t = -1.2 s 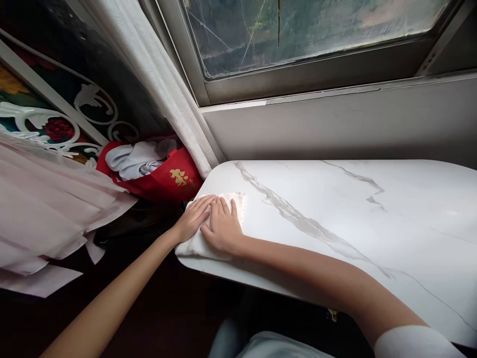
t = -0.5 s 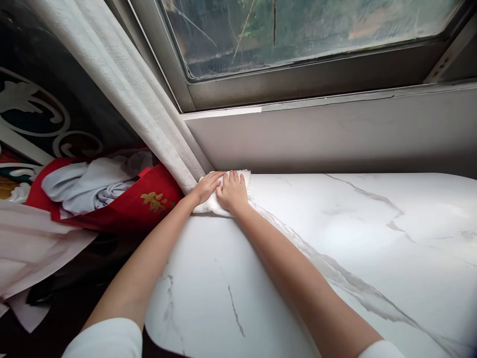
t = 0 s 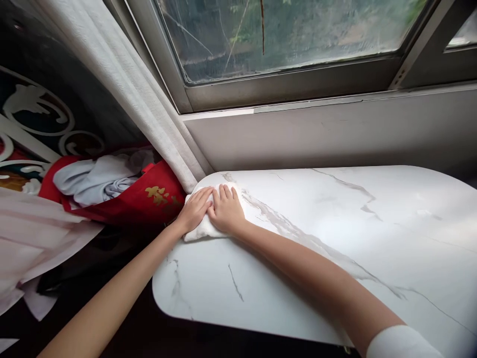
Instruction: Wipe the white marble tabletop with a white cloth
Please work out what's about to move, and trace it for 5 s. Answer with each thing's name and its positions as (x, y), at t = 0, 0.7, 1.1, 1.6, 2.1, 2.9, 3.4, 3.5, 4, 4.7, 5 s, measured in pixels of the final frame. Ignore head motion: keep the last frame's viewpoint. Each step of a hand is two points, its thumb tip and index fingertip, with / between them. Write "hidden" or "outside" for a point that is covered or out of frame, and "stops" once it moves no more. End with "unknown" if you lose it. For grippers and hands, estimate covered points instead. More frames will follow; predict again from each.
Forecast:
white folded cloth: (211, 213) (217, 274) (237, 204) (257, 182) (267, 217) (307, 258) (303, 183) (308, 181) (329, 202) (441, 319) (455, 296)
left hand: (209, 200)/(214, 190) (213, 256)/(219, 232) (234, 192)/(237, 183) (254, 170)/(258, 166) (264, 203)/(266, 192) (300, 236)/(298, 216) (300, 171)/(302, 166) (305, 169)/(306, 164) (326, 187)/(323, 178) (433, 294)/(411, 255) (455, 271)/(429, 238)
right hand: (210, 205)/(215, 189) (213, 270)/(217, 233) (235, 196)/(238, 180) (257, 173)/(259, 164) (266, 208)/(267, 190) (305, 247)/(297, 218) (304, 176)/(301, 164) (309, 173)/(306, 163) (330, 193)/(324, 178) (432, 309)/(439, 270) (449, 282)/(451, 246)

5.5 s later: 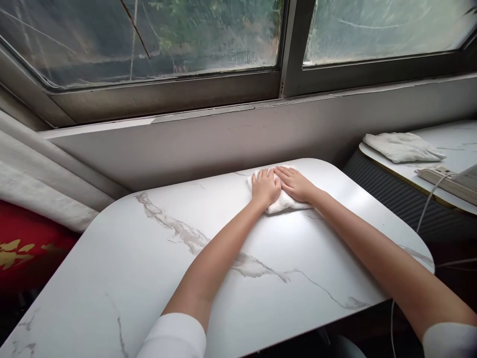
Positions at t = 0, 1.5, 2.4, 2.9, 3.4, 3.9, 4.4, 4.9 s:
white folded cloth: (282, 192) (373, 265) (282, 191) (263, 180) (260, 199) (273, 275) (234, 289) (220, 200)
left hand: (277, 178)/(274, 170) (378, 252)/(355, 222) (277, 179)/(275, 170) (259, 168)/(258, 162) (255, 188)/(253, 177) (270, 258)/(269, 231) (228, 268)/(231, 239) (213, 190)/(216, 180)
right hand: (278, 182)/(272, 171) (376, 260)/(363, 229) (281, 180)/(275, 169) (264, 168)/(257, 161) (258, 189)/(255, 177) (274, 263)/(266, 231) (234, 274)/(226, 241) (218, 193)/(217, 180)

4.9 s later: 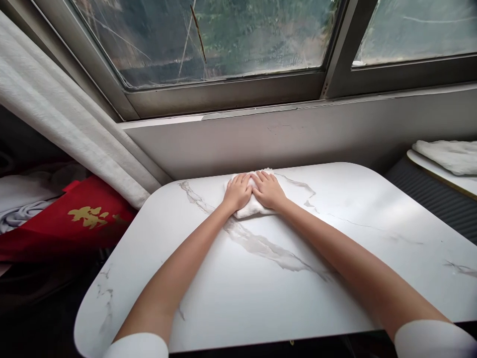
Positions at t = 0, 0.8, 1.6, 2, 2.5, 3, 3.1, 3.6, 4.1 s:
white folded cloth: (253, 195) (228, 197) (198, 329) (151, 298) (176, 211) (176, 196) (172, 201) (139, 277) (153, 314)
left hand: (249, 184)/(250, 176) (225, 186)/(229, 178) (193, 298)/(204, 265) (151, 273)/(166, 247) (176, 198)/(185, 188) (173, 187)/(182, 179) (169, 192)/(178, 182) (140, 259)/(155, 235) (154, 283)/(170, 255)
right hand: (253, 187)/(251, 175) (228, 189)/(229, 176) (204, 351)/(200, 270) (139, 313)/(158, 253) (175, 201)/(186, 186) (172, 189)/(181, 177) (168, 194)/(177, 181) (126, 282)/(146, 241) (140, 334)/(159, 268)

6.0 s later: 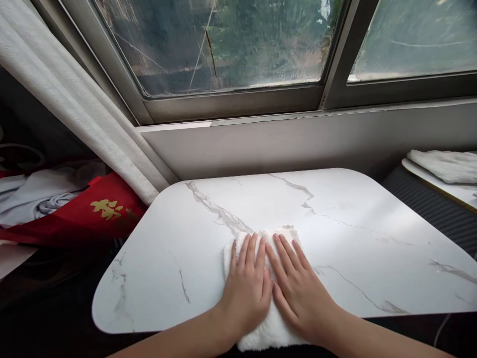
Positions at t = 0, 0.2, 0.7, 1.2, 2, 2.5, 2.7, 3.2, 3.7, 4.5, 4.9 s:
white folded cloth: (269, 284) (276, 271) (261, 198) (277, 189) (310, 259) (343, 265) (324, 232) (313, 186) (353, 192) (392, 269) (346, 229)
left hand: (266, 272)/(268, 241) (272, 256)/(273, 230) (255, 188)/(257, 180) (272, 179)/(270, 172) (306, 245)/(301, 222) (343, 250)/(333, 226) (320, 217)/(314, 202) (308, 176)/(304, 168) (351, 182)/(339, 172) (397, 260)/(374, 229) (346, 217)/(334, 200)
right hand: (272, 283)/(263, 246) (277, 266)/(268, 233) (262, 190)/(257, 179) (277, 181)/(274, 171) (310, 249)/(301, 223) (343, 255)/(338, 226) (324, 220)/(314, 203) (312, 177)/(305, 169) (352, 184)/(343, 173) (394, 263)/(385, 232) (346, 219)/(335, 199)

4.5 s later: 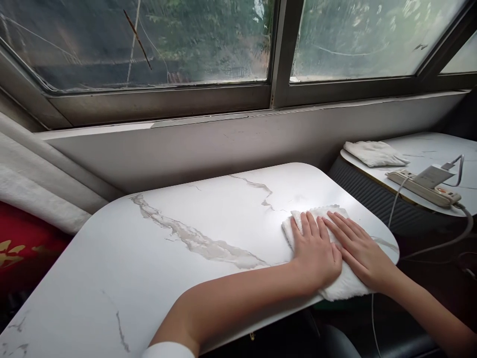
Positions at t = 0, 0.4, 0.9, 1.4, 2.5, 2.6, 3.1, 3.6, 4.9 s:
white folded cloth: (334, 251) (300, 220) (263, 185) (265, 204) (235, 231) (229, 217) (221, 190) (219, 225) (188, 201)
left hand: (337, 242)/(320, 217) (298, 210)/(289, 194) (260, 176)/(256, 167) (261, 196)/(256, 184) (230, 216)/(231, 201) (224, 203)/(225, 192) (216, 179)/(219, 173) (213, 212)/(217, 199) (183, 191)/(189, 182)
right hand: (336, 245)/(326, 219) (299, 211)/(290, 194) (262, 176)/(258, 167) (263, 197)/(258, 184) (236, 221)/(233, 203) (229, 209)/(228, 193) (222, 183)/(220, 173) (219, 218)/(219, 201) (186, 195)/(187, 182)

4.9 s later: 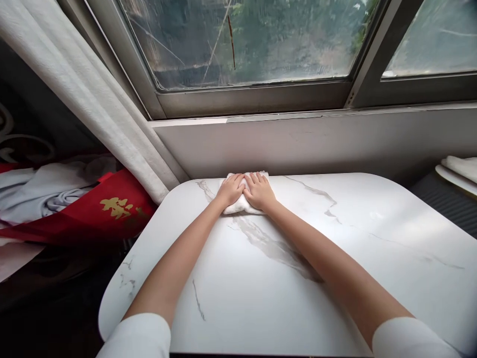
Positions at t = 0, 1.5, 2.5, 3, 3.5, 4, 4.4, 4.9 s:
white folded cloth: (244, 194) (162, 273) (196, 199) (172, 270) (213, 288) (229, 202) (256, 194) (266, 227)
left hand: (242, 184)/(245, 176) (163, 248)/(175, 229) (194, 189)/(199, 181) (172, 250)/(182, 228) (211, 260)/(218, 234) (227, 191)/(230, 182) (253, 184)/(253, 175) (263, 213)/(262, 198)
right hand: (245, 188)/(245, 176) (149, 273)/(166, 236) (191, 194)/(197, 181) (165, 269)/(175, 236) (211, 277)/(211, 244) (231, 194)/(229, 182) (258, 186)/(253, 176) (269, 219)/(263, 202)

